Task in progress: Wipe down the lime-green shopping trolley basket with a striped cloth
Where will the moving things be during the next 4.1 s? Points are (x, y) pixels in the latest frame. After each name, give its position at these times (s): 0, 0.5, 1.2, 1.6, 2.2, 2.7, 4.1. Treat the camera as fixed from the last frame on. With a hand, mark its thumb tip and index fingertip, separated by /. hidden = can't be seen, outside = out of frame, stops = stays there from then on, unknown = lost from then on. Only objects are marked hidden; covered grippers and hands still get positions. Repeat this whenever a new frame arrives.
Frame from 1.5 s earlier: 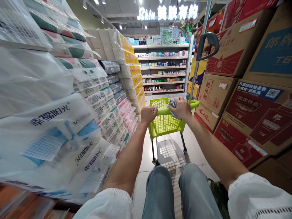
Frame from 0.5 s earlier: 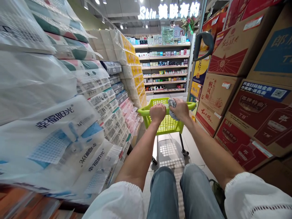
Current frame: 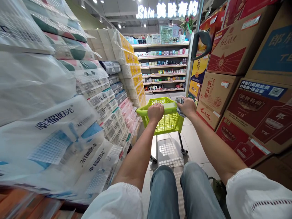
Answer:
lime-green shopping trolley: (166, 120) (164, 122) (158, 122) (158, 120) (158, 121) (159, 120) (168, 120)
striped cloth: (180, 105) (166, 108) (173, 111) (177, 109) (174, 113) (183, 107) (180, 113)
left hand: (162, 104)/(161, 107) (159, 106)/(158, 109) (170, 105)/(169, 109) (171, 107)/(169, 109) (169, 108)/(168, 110) (170, 108)/(169, 110) (172, 108)/(169, 115)
right hand: (177, 103)/(179, 98) (165, 108)/(166, 100) (172, 108)/(174, 102) (176, 107)/(177, 101) (174, 109)/(175, 102) (181, 106)/(180, 101) (181, 112)/(179, 104)

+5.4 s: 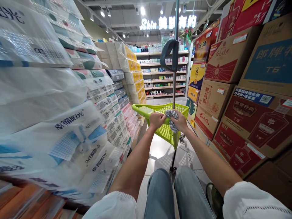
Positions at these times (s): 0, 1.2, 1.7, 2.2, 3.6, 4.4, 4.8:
lime-green shopping trolley: (168, 124) (178, 125) (178, 126) stops
striped cloth: (172, 119) (161, 84) (156, 99) (156, 88) (158, 94) (159, 100) (159, 86)
left hand: (166, 115)/(163, 122) (143, 65)/(150, 73) (149, 68)/(154, 78) (155, 88)/(157, 89) (155, 101)/(156, 104) (156, 108)/(158, 110) (159, 110)/(160, 112)
right hand: (172, 117)/(172, 110) (162, 88)/(162, 75) (158, 104)/(158, 94) (157, 88)/(157, 78) (157, 95)/(159, 86) (159, 102)/(163, 94) (158, 89)/(164, 81)

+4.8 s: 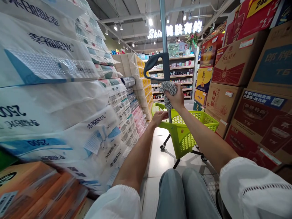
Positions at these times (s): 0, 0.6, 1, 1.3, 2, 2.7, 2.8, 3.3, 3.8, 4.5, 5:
lime-green shopping trolley: (186, 129) (186, 128) (187, 128) (187, 129) (188, 128) (187, 126) (187, 126) (185, 124) (183, 125) stops
striped cloth: (168, 91) (169, 114) (169, 107) (171, 120) (184, 125) (178, 124) (176, 125) (170, 123) (170, 126) (168, 129) (167, 125)
left hand: (168, 112)/(169, 114) (166, 119)/(164, 124) (167, 119)/(166, 123) (165, 122)/(168, 123) (167, 121)/(166, 125) (163, 120)/(164, 119) (163, 121)/(160, 116) (163, 128)/(165, 127) stops
right hand: (168, 94)/(173, 86) (168, 115)/(172, 108) (168, 108)/(172, 101) (171, 121)/(174, 114) (183, 124)/(185, 119) (179, 127)/(179, 121) (176, 129)/(177, 121) (169, 129)/(166, 126) (166, 133)/(164, 128) (165, 132)/(164, 128) (164, 129)/(163, 125)

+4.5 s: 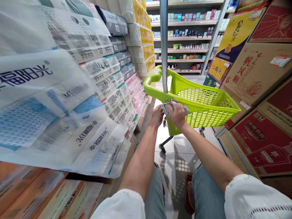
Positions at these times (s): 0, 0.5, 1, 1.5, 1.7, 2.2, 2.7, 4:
striped cloth: (172, 108) (172, 101) (178, 119) (177, 108) (179, 117) (177, 105) (175, 110) (178, 99)
left hand: (165, 106)/(166, 105) (166, 106)/(166, 105) (165, 105)/(166, 106) (167, 110)/(168, 112) (165, 108)/(166, 111) (165, 109)/(166, 110) (164, 108)/(165, 109) (174, 91)/(173, 92)
right hand: (167, 110)/(166, 105) (167, 107)/(166, 100) (171, 124)/(168, 120) (170, 113)/(168, 109) (170, 122)/(168, 120) (169, 109)/(166, 105) (167, 114)/(164, 112) (174, 96)/(175, 90)

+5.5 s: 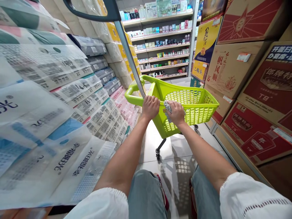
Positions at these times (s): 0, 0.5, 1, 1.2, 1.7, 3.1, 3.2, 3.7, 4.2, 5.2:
lime-green shopping trolley: (177, 106) (176, 107) (175, 107) (174, 107) (175, 108) (176, 108) (177, 108) (176, 109) (171, 109) (166, 111)
striped cloth: (169, 109) (171, 109) (173, 110) (172, 111) (174, 111) (177, 109) (179, 109) (171, 110) (172, 113) (178, 114)
left hand: (160, 102)/(158, 104) (161, 101)/(159, 104) (161, 102)/(159, 104) (160, 102)/(158, 104) (160, 102)/(158, 105) (160, 102)/(158, 106) (160, 102)/(159, 106) (158, 103)/(157, 107) (167, 105)/(166, 108) (163, 108)/(161, 111)
right hand: (168, 109)/(168, 102) (161, 114)/(159, 109) (163, 113)/(160, 110) (162, 115)/(160, 111) (163, 113)/(161, 110) (173, 106)/(175, 103) (176, 106)/(179, 103) (167, 108)/(169, 103) (169, 107)/(170, 105) (173, 112)/(176, 107)

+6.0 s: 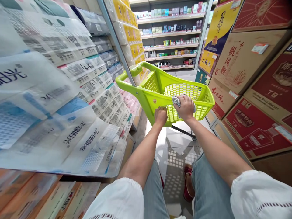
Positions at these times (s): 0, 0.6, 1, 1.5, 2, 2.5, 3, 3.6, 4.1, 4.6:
lime-green shopping trolley: (168, 97) (169, 98) (169, 98) (169, 97) (169, 97) (169, 96) (169, 97) (170, 96) (172, 94) (174, 94)
striped cloth: (180, 102) (181, 110) (180, 110) (180, 111) (178, 105) (181, 115) (177, 100) (175, 102) (176, 93) (192, 97)
left hand: (165, 111)/(167, 110) (166, 111)/(167, 111) (166, 111)/(167, 111) (166, 110)/(167, 111) (167, 110)/(167, 111) (166, 110)/(168, 108) (166, 110)/(167, 111) (166, 109)/(166, 110) (170, 94)/(171, 92) (174, 94)/(174, 96)
right hand: (176, 103)/(178, 97) (171, 114)/(169, 111) (171, 112)/(169, 110) (171, 114)/(170, 112) (171, 106)/(170, 103) (172, 117)/(170, 116) (173, 100)/(173, 95) (171, 103)/(171, 99) (173, 90)/(175, 86) (190, 95)/(193, 89)

